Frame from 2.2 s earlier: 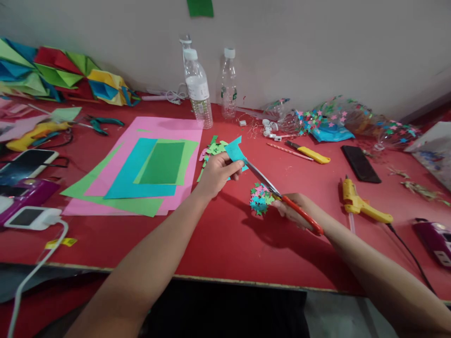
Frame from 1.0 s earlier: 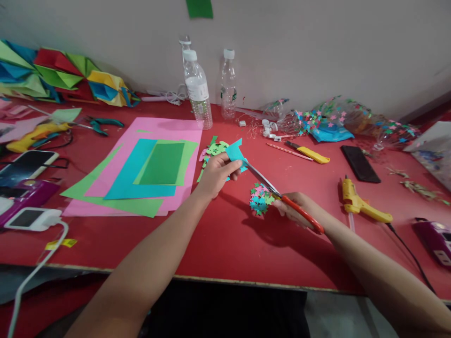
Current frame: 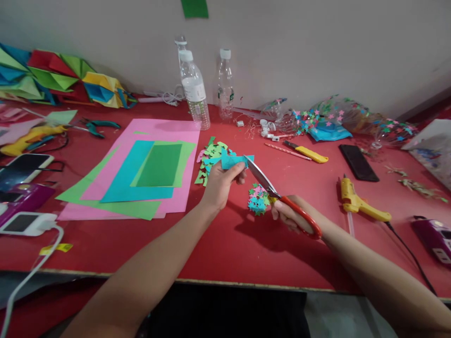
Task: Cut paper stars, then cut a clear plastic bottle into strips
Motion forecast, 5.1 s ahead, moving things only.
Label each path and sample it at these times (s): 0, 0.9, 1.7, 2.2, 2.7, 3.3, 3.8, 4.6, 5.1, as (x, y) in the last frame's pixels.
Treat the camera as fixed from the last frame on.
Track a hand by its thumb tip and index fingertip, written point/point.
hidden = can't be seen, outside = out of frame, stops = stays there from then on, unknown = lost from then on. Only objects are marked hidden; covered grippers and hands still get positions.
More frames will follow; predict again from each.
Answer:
small blue paper piece: (235, 161) (237, 163) (237, 147) (242, 148) (243, 149) (242, 149) (239, 150) stops

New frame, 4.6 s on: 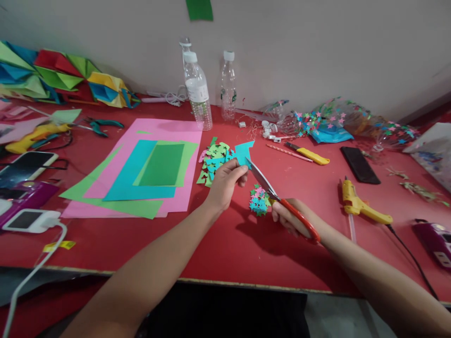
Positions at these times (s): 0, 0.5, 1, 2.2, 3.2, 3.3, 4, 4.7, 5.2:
small blue paper piece: (243, 153) (244, 153) (249, 155) (253, 164) (251, 165) (251, 165) (252, 165) (257, 160) (257, 156)
left hand: (246, 167)/(243, 176) (247, 167)/(243, 176) (238, 161)/(236, 169) (242, 164)/(243, 171) (242, 163)/(240, 169) (242, 163)/(241, 168) (241, 163)/(241, 169) (247, 166)/(243, 170) (249, 166)/(244, 173)

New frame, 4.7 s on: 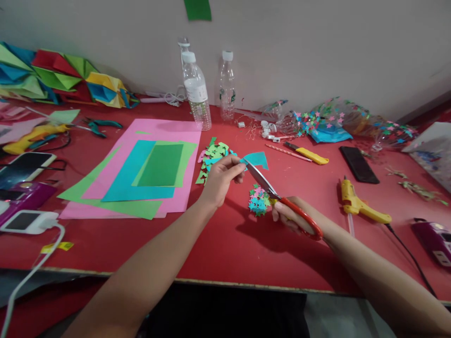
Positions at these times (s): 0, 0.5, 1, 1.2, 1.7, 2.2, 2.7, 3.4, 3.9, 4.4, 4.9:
small blue paper piece: (256, 160) (256, 156) (257, 157) (257, 157) (256, 158) (242, 158) (242, 163) stops

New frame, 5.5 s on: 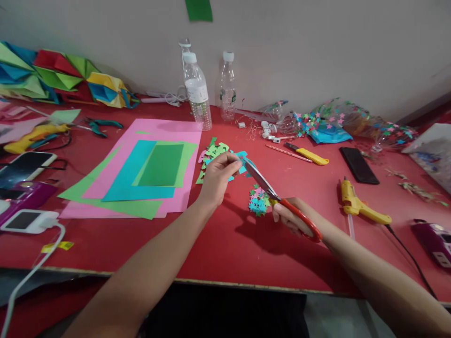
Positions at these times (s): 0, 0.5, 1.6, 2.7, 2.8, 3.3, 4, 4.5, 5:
red-handled scissors: (279, 199) (279, 199) (295, 184) (290, 185) (286, 188) (278, 198) stops
small blue paper piece: (246, 163) (251, 166) (267, 185) (266, 183) (259, 175) (239, 157) stops
left hand: (242, 163)/(240, 167) (242, 167)/(238, 171) (262, 181)/(258, 184) (273, 191)/(268, 198) (263, 181)/(258, 187) (245, 163)/(240, 168) stops
right hand: (270, 205)/(278, 222) (269, 206)/(278, 222) (275, 193)/(285, 204) (272, 196)/(283, 207) (272, 198)/(282, 209) (267, 210)/(280, 216) stops

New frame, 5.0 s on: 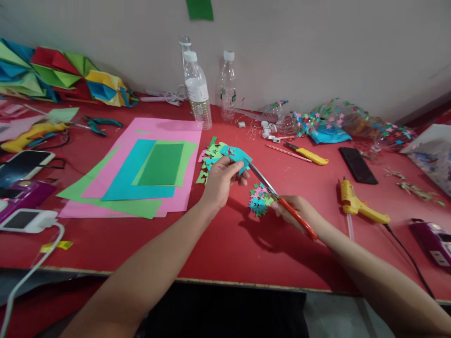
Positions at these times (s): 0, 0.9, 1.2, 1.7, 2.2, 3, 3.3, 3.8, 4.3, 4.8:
left hand: (243, 162)/(241, 167) (240, 161)/(232, 161) (243, 162)/(238, 165) (246, 166)/(240, 168) (248, 167)/(241, 168) (247, 166)/(240, 169) (245, 163)/(238, 166) (240, 158)/(239, 165) (241, 160)/(239, 167) (239, 161)/(239, 169)

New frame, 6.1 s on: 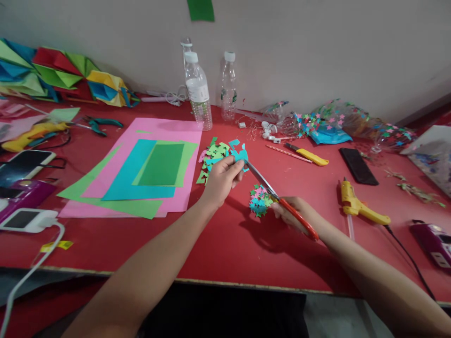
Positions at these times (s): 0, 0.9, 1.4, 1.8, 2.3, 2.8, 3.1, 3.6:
small blue paper piece: (240, 156) (241, 156) (241, 157) (244, 161) (245, 164) (247, 165) (245, 164) (242, 151)
left hand: (244, 161)/(240, 174) (244, 163)/(238, 174) (242, 162)/(238, 169) (248, 165)/(243, 173) (249, 167)/(244, 174) (251, 170)/(247, 175) (249, 169)/(246, 174) (246, 163)/(243, 164)

